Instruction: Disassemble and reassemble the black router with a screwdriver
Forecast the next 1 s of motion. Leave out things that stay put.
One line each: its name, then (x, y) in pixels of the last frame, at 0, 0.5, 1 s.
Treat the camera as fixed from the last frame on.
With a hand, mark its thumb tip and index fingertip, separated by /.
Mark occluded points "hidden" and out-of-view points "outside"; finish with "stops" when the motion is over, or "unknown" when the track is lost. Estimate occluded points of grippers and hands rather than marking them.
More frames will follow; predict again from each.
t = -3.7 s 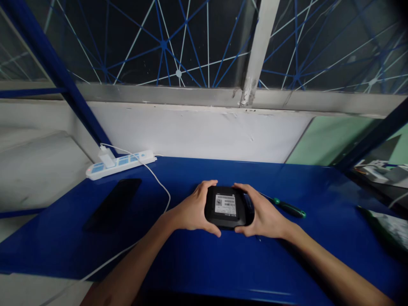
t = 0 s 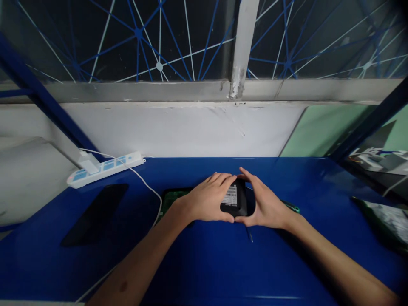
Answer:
black router cover with white label: (231, 196) (225, 196) (215, 188)
left hand: (234, 222)/(239, 178) (229, 221)/(240, 177) (218, 212)/(216, 171)
right hand: (238, 221)/(241, 168) (235, 227)/(241, 169) (225, 219)/(228, 167)

